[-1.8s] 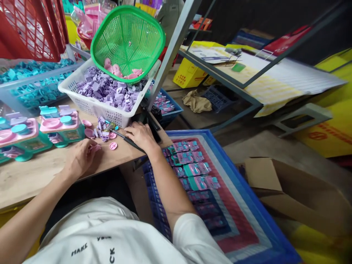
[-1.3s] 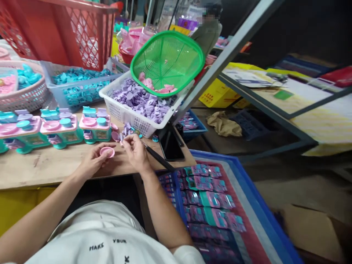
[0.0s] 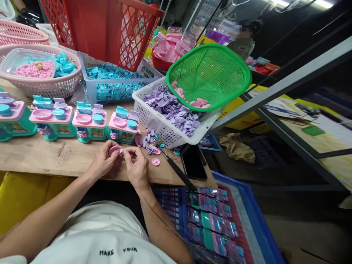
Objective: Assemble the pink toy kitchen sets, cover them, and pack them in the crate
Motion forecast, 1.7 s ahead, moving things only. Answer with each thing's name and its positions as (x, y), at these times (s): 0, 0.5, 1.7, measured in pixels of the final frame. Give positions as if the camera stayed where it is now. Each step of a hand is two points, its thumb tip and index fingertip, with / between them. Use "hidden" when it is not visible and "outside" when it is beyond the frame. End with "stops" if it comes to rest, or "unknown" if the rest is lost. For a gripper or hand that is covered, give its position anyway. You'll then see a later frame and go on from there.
small pink toy plate: (115, 150) (117, 150) (70, 153)
left hand: (121, 150)/(119, 151) (120, 150)/(118, 153) (75, 149)/(75, 153)
right hand: (125, 149)/(123, 151) (123, 149)/(122, 151) (72, 155)/(71, 152)

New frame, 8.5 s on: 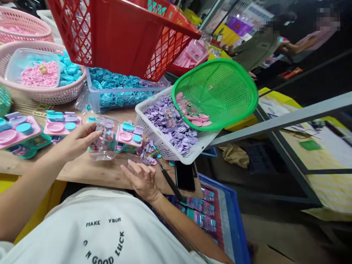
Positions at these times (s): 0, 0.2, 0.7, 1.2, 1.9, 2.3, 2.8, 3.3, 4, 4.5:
pink and teal toy kitchen set: (22, 136) (22, 136) (22, 136) (22, 136) (21, 148) (20, 154) (36, 151) (33, 154) (37, 154) (36, 155)
clear plastic cover: (103, 139) (101, 152) (107, 174) (92, 174) (75, 170) (75, 176) outside (6, 159) (15, 157) (11, 160)
left hand: (108, 133)/(103, 137) (105, 143)/(102, 148) (108, 161)/(107, 164) (84, 166)/(92, 159) unknown
right hand: (132, 171)/(121, 166) (124, 184)/(118, 176) (129, 187)/(118, 180) (88, 189)/(92, 152) (79, 177)/(76, 155) (90, 187)/(61, 171) (9, 176)/outside (27, 173)/outside (36, 169)/outside (33, 170)/outside

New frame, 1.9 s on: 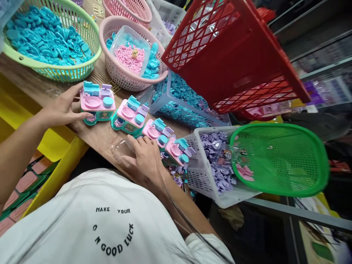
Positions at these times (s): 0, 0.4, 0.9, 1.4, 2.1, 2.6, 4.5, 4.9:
pink and teal toy kitchen set: (92, 109) (89, 113) (97, 116) (98, 118) (101, 120) (99, 120) (76, 90) (81, 93)
pink and teal toy kitchen set: (130, 117) (130, 117) (130, 117) (130, 117) (130, 117) (130, 117) (130, 117) (136, 112)
clear plastic cover: (123, 151) (121, 156) (84, 110) (90, 115) (95, 117) (92, 117) (74, 81) (78, 81)
clear plastic cover: (160, 179) (160, 179) (160, 179) (160, 179) (160, 179) (160, 179) (160, 179) (157, 170)
right hand: (123, 159)/(128, 137) (127, 172)/(111, 145) (94, 133)/(63, 78) (96, 135)/(70, 98) (102, 135)/(74, 101) (100, 134)/(69, 103) (76, 110)/(69, 60) (156, 179)/(161, 161)

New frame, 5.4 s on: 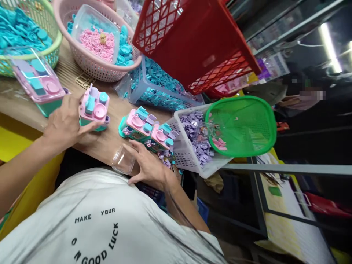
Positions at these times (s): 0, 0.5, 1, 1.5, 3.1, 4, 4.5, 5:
pink and teal toy kitchen set: (94, 109) (99, 116) (109, 126) (109, 125) (109, 127) (93, 80) (98, 89) (98, 89)
pink and teal toy kitchen set: (138, 125) (138, 125) (138, 125) (138, 125) (138, 125) (138, 125) (144, 117) (119, 115)
clear plastic cover: (124, 160) (129, 143) (104, 120) (104, 120) (106, 123) (96, 68) (100, 76) (100, 76)
clear plastic cover: hidden hidden hidden hidden hidden hidden (209, 131) (170, 161)
left hand: (98, 123)/(83, 95) (108, 132)/(96, 94) (116, 141)/(97, 103) (116, 141)/(101, 107) (115, 139)/(104, 110) (101, 116)/(78, 83) (147, 114)/(145, 95) (126, 115)/(109, 96)
right hand: (125, 185)/(121, 145) (130, 159)/(118, 122) (112, 135)/(83, 113) (111, 138)/(83, 115) (108, 139)/(88, 118) (84, 87)/(87, 58) (205, 132)/(215, 126) (192, 153)/(175, 157)

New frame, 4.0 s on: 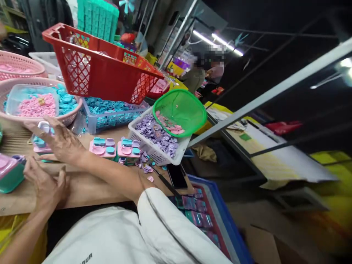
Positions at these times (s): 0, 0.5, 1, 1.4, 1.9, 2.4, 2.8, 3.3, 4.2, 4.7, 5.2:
pink and teal toy kitchen set: (45, 142) (54, 145) stops
pink and teal toy kitchen set: (103, 149) (103, 148) (78, 158) (87, 167) (92, 165) (96, 162) (103, 164) (104, 166) (104, 168) (94, 161) (84, 136)
clear plastic cover: (45, 132) (51, 136) stops
clear plastic cover: hidden (160, 132) (137, 175) (116, 177) (119, 186) (122, 175) (105, 159) (105, 163) (105, 165) (98, 157) (83, 128)
left hand: (66, 167)/(30, 152) (105, 144)/(98, 131) (87, 155)/(66, 147) (88, 181)/(68, 161) (97, 175)/(82, 148) (101, 173)/(84, 149) (109, 175)/(92, 151) (110, 176)/(94, 154) (109, 175)/(96, 157) (99, 167)/(85, 148) (109, 162)/(103, 140)
right hand: (38, 153)/(32, 130) (159, 134)/(163, 126) (151, 159)/(144, 168) (126, 184)/(124, 173) (125, 196)/(108, 172) (121, 198)/(115, 156) (105, 173)/(88, 145) (109, 174)/(85, 153) (107, 174)/(84, 162) (92, 175)/(79, 149) (173, 118)/(175, 112)

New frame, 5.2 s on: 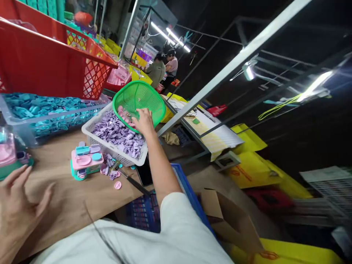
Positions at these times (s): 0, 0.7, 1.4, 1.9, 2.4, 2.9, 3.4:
pink and teal toy kitchen set: (87, 161) (43, 175) (47, 179) (66, 180) (65, 183) (68, 183) (59, 186)
clear plastic cover: (134, 117) (83, 181) (85, 181) (56, 175) (60, 179) (65, 181) (60, 181)
left hand: (53, 189)/(27, 166) (54, 185)/(24, 168) (48, 201)/(26, 172) (77, 193)/(56, 164) (81, 195)/(56, 166) (82, 195)/(59, 168) unknown
right hand: (132, 117)/(134, 109) (94, 175)/(95, 179) (84, 200)/(78, 174) (66, 195)/(31, 175) (71, 196)/(37, 182) (73, 198)/(45, 180) (72, 196)/(37, 183)

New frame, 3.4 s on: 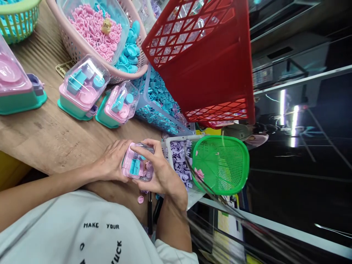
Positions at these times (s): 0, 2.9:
pink and teal toy kitchen set: (117, 106) (130, 132)
pink and teal toy kitchen set: (135, 162) (140, 186)
clear plastic cover: (124, 98) (139, 126)
clear plastic cover: (142, 162) (150, 187)
right hand: (135, 179)/(129, 148) (124, 199)/(151, 195)

